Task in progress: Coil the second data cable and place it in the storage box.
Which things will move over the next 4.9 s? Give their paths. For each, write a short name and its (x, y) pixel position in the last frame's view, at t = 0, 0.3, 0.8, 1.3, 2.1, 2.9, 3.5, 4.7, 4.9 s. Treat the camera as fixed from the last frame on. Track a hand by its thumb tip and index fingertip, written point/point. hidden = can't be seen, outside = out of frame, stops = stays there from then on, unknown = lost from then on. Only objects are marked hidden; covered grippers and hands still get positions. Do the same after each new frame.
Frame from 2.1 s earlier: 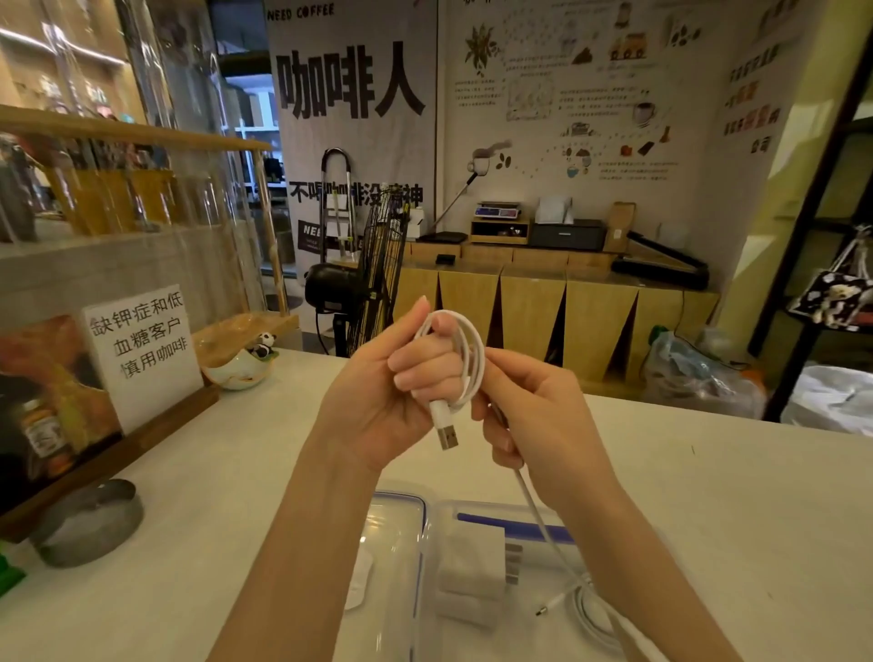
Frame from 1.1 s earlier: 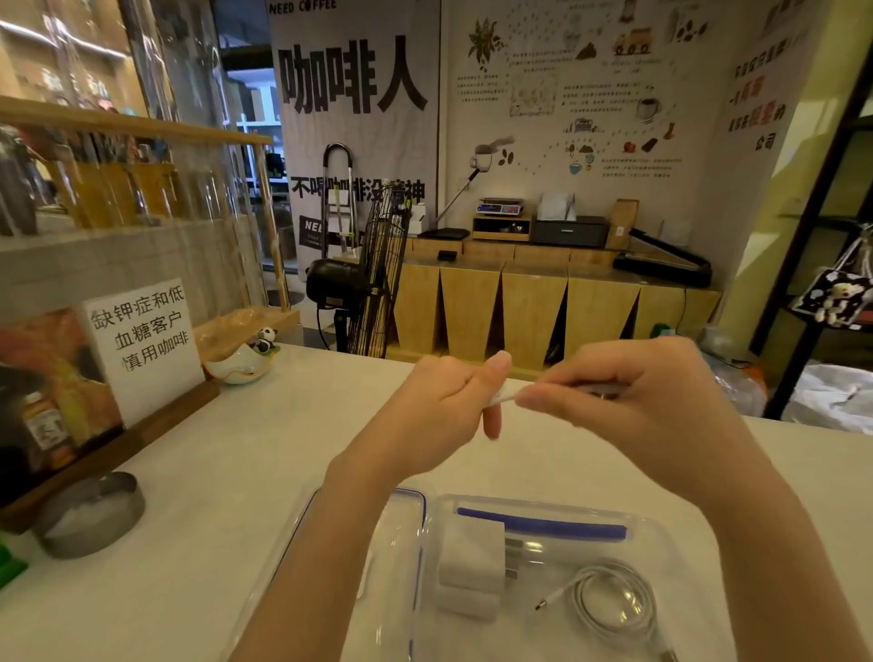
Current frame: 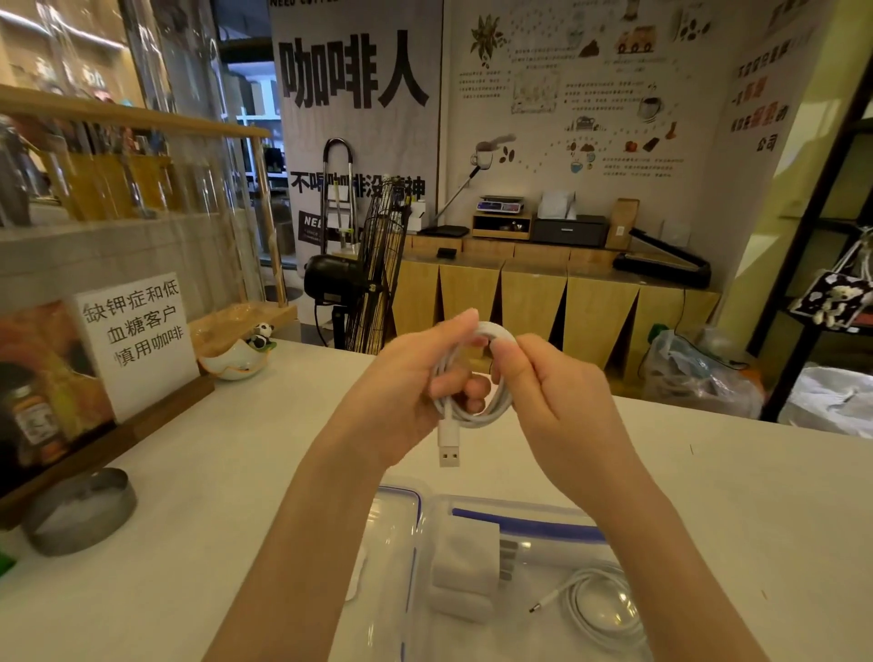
white USB data cable: (473, 375) (519, 349) (524, 344) (501, 369) (504, 383) (504, 358) (493, 366) (533, 639) (529, 641)
left hand: (479, 315)/(503, 354) (520, 346)/(521, 338) (494, 318)/(528, 347) (475, 342)/(489, 379) (493, 351)/(509, 386) (488, 339)/(499, 370) (467, 335)/(501, 368) (509, 634)/(485, 638) (515, 628)/(488, 645)
right hand: (502, 346)/(481, 378) (545, 322)/(524, 345) (548, 316)/(527, 357) (544, 341)/(519, 364) (508, 358)/(499, 341) (532, 342)/(497, 340) (586, 363)/(560, 369) (533, 633)/(539, 631) (525, 618)/(549, 635)

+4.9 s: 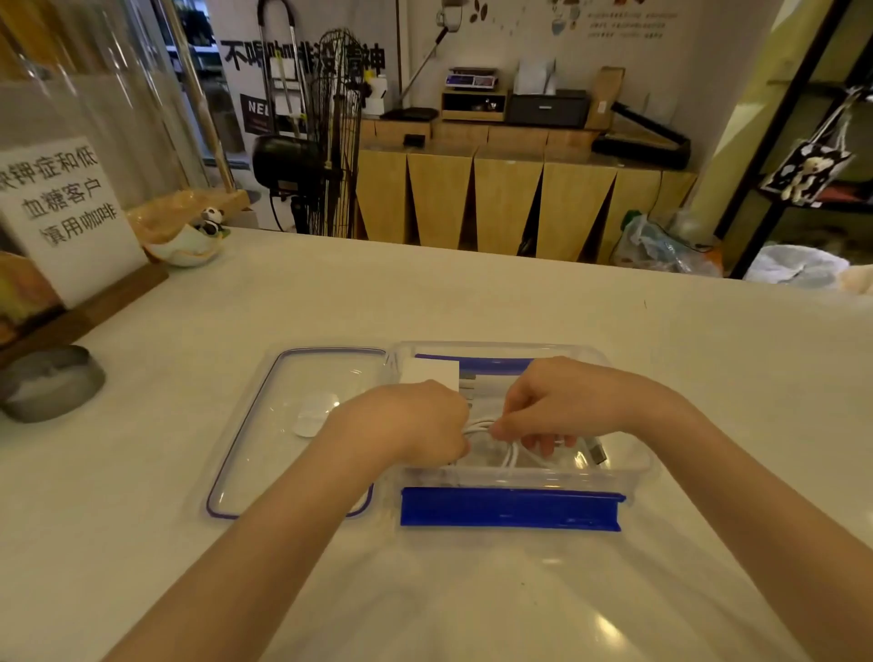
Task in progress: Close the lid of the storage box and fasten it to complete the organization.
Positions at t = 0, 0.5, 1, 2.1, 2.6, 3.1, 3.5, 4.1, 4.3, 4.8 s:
clear plastic lid with blue seal: (308, 424) (308, 424) (314, 424) (390, 234) (503, 302) (517, 384) (517, 392) (514, 402) stops
left hand: (473, 437)/(449, 451) (390, 352)/(419, 355) (312, 502)/(315, 487) (291, 320)/(272, 269) (384, 327)/(367, 271) (436, 488)/(409, 341) (439, 506)/(400, 353) (434, 507)/(415, 364) (470, 532)/(460, 412) (457, 512)/(459, 414)
right hand: (481, 428)/(503, 441) (392, 324)/(385, 330) (334, 340)/(334, 335) (505, 208)/(495, 204) (665, 280)/(635, 261) (631, 486)/(638, 355) (631, 498)/(630, 369) (607, 507)/(630, 378) (550, 549)/(558, 425) (570, 501)/(538, 442)

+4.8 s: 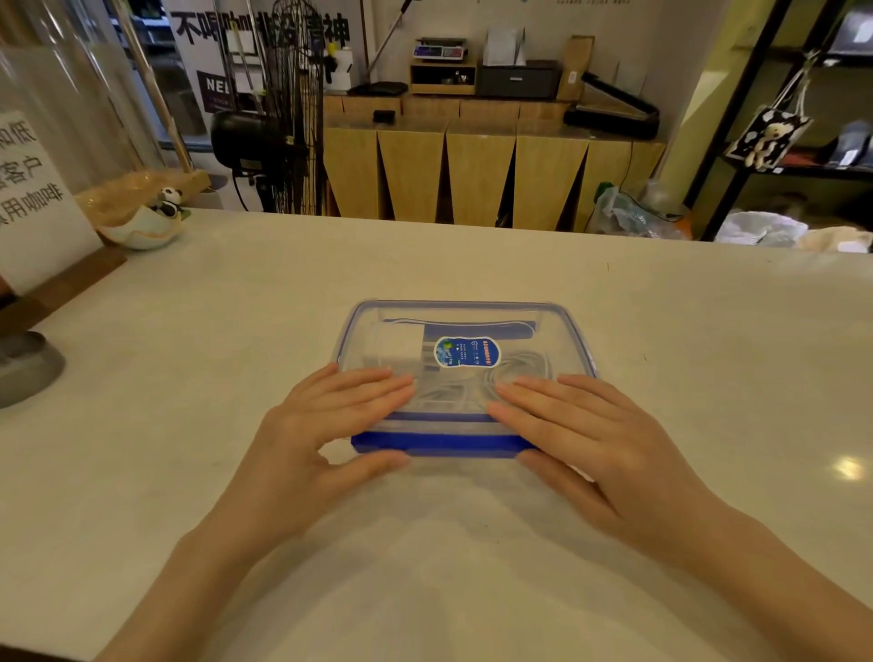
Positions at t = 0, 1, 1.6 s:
left hand: (413, 458)/(414, 370) (420, 299)/(407, 272) (406, 296)/(408, 279)
right hand: (520, 443)/(491, 392) (491, 300)/(491, 275) (496, 300)/(490, 286)

